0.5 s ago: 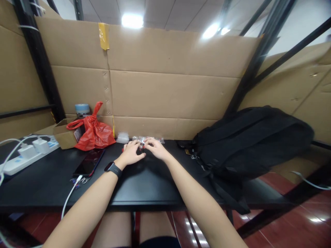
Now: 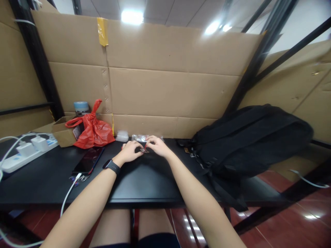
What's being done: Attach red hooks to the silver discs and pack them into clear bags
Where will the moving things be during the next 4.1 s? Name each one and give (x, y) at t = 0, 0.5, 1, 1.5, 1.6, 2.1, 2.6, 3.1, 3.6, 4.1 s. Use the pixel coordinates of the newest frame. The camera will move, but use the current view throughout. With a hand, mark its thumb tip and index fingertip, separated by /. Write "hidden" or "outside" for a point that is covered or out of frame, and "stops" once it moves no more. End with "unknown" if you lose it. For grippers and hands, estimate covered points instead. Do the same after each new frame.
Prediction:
silver disc: (145, 150) (147, 157) stops
silver disc: hidden hidden (160, 147) (160, 147) (160, 147) (156, 138) (144, 141) (142, 139) (142, 141) (139, 153)
small red hook: (145, 147) (148, 155) stops
small red hook: hidden hidden hidden (132, 142) (133, 142) (140, 140) (140, 141) (141, 140) (140, 146) (140, 151)
left hand: (142, 152)/(143, 149) (119, 148)/(128, 145) (118, 145)/(117, 147) (134, 142)/(135, 142) (138, 142)/(138, 141) (141, 142)/(142, 140) (140, 141)/(140, 136) (140, 141)/(139, 136) (145, 147)/(144, 144) (139, 149)/(141, 148)
right hand: (147, 145)/(146, 148) (150, 147)/(151, 149) (159, 151)/(158, 144) (159, 149)/(159, 145) (159, 149)/(160, 145) (152, 141)/(154, 139) (142, 147)/(143, 138) (143, 140)/(142, 143) (144, 142)/(144, 146) (149, 158)/(147, 157)

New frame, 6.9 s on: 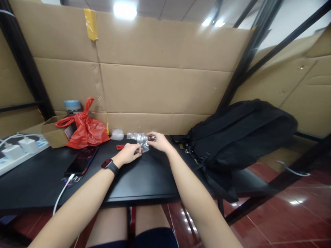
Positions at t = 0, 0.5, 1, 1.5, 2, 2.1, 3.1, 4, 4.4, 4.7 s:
silver disc: (152, 138) (153, 144) (149, 147) (145, 147) (144, 147) (142, 148) hidden (139, 143) (161, 136) (164, 140)
silver disc: (152, 137) (153, 143) (149, 145) (145, 145) (144, 145) (142, 147) hidden (139, 142) (160, 136) (163, 140)
small clear bag: (143, 146) (140, 146) (139, 147) (139, 148) (139, 148) (139, 148) (139, 148) (138, 144) (161, 136) (165, 140)
left hand: (141, 154)/(140, 155) (144, 159)/(146, 154) (143, 163)/(147, 155) (143, 165)/(147, 157) (141, 163)/(144, 153) (140, 160)/(142, 147) (135, 149)/(138, 150) stops
right hand: (148, 143)/(146, 137) (150, 151)/(149, 145) (147, 154)/(147, 147) (146, 150)/(144, 145) (144, 152)/(144, 149) (144, 155)/(144, 150) (143, 151)/(140, 144) (143, 146)/(143, 140) (165, 137)/(165, 131) (169, 139)/(168, 137)

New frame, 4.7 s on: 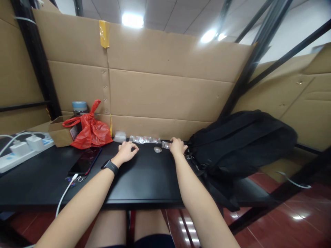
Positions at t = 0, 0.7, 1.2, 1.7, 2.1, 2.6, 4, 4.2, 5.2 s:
silver disc: (158, 149) (158, 149) (158, 149) (158, 149) (158, 149) (157, 149) (145, 142) (143, 142) (142, 142)
small red hook: hidden hidden hidden hidden (124, 149) (124, 149) (135, 142) (137, 142) (137, 142)
left hand: (137, 150)/(138, 151) (137, 151)/(139, 152) (137, 152)/(140, 153) (129, 146)/(131, 145) (123, 146)/(126, 146) (123, 150)/(125, 149) (136, 143)/(135, 140) (138, 144)/(136, 142) (139, 143)/(136, 140)
right hand: (171, 144)/(170, 142) (167, 149)/(161, 144) (166, 148)/(160, 144) (167, 148)/(164, 144) (162, 145)/(160, 143) (156, 152)/(155, 147) (140, 149)/(141, 140) stops

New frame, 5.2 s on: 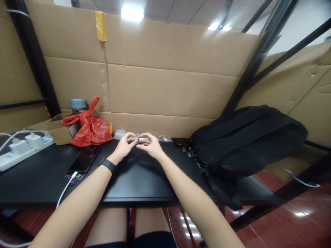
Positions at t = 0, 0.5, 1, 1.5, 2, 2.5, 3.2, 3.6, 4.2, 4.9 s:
silver disc: (141, 140) (140, 141) (139, 143) (145, 153) stops
silver disc: hidden hidden hidden hidden (157, 147) (157, 146) (149, 139) (143, 140) (141, 140) (140, 142)
small red hook: (137, 140) (138, 142) (142, 146) (146, 150) stops
small red hook: hidden hidden hidden hidden (118, 147) (131, 144) (137, 140) (137, 139) (137, 140) (140, 143)
left hand: (138, 141)/(135, 137) (138, 142)/(135, 138) (137, 144)/(140, 141) (119, 145)/(123, 141) (119, 150)/(117, 149) (132, 146)/(133, 146) (138, 142)/(139, 140) (136, 141)/(136, 141) (136, 140)/(137, 141) (141, 146)/(141, 144)
right hand: (137, 147)/(141, 138) (140, 139)/(140, 142) (139, 144)/(141, 148) (145, 145)/(146, 149) (156, 150)/(155, 146) (156, 150)/(157, 145) (145, 144)/(146, 138) (139, 146)/(141, 138) (137, 144)/(139, 142) (140, 142)/(141, 145)

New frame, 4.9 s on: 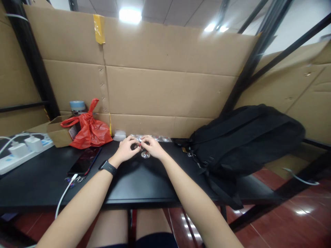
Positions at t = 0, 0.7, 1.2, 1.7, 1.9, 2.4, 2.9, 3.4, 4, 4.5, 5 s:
silver disc: (145, 154) (145, 155) (142, 148) (143, 146) (145, 143) (147, 142) (149, 141) (153, 138) (153, 148) (151, 150) (148, 153)
silver disc: (140, 143) (138, 150) (140, 146) (141, 145) (145, 142) (147, 141) (149, 140) (153, 137) (153, 146) (151, 149) (148, 151)
small clear bag: hidden hidden hidden hidden hidden (120, 133) (119, 131) (143, 150) stops
left hand: (141, 147)/(141, 145) (136, 149)/(137, 150) (138, 146)/(138, 147) (140, 148)/(140, 149) (133, 145)/(136, 145) (121, 144)/(123, 142) (122, 137)/(123, 131) (141, 154)/(139, 156) (144, 164)/(147, 155) stops
right hand: (140, 143)/(141, 146) (146, 153)/(147, 154) (140, 145)/(142, 144) (139, 149)/(140, 143) (140, 148)/(141, 142) (141, 146)/(143, 140) (142, 144)/(144, 139) (147, 142)/(149, 136) (151, 156)/(150, 150) (149, 158)/(150, 152) (150, 157)/(148, 154)

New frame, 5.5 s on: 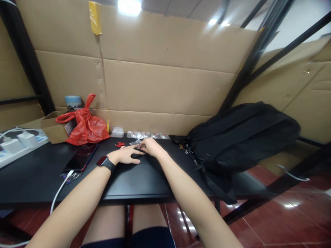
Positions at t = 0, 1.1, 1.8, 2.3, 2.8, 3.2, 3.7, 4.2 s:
left hand: (139, 163)/(145, 154) (134, 149)/(135, 147) (135, 144)/(135, 145) (133, 145)/(136, 145) (133, 145)/(135, 139) (135, 145)/(135, 138) (135, 144)/(137, 145) (137, 146)/(138, 147)
right hand: (142, 150)/(140, 149) (146, 149)/(144, 146) (144, 147)/(144, 148) (144, 149)/(142, 145) (144, 148)/(141, 143) (140, 145)/(139, 144) (142, 145)/(141, 142) (141, 148)/(138, 148)

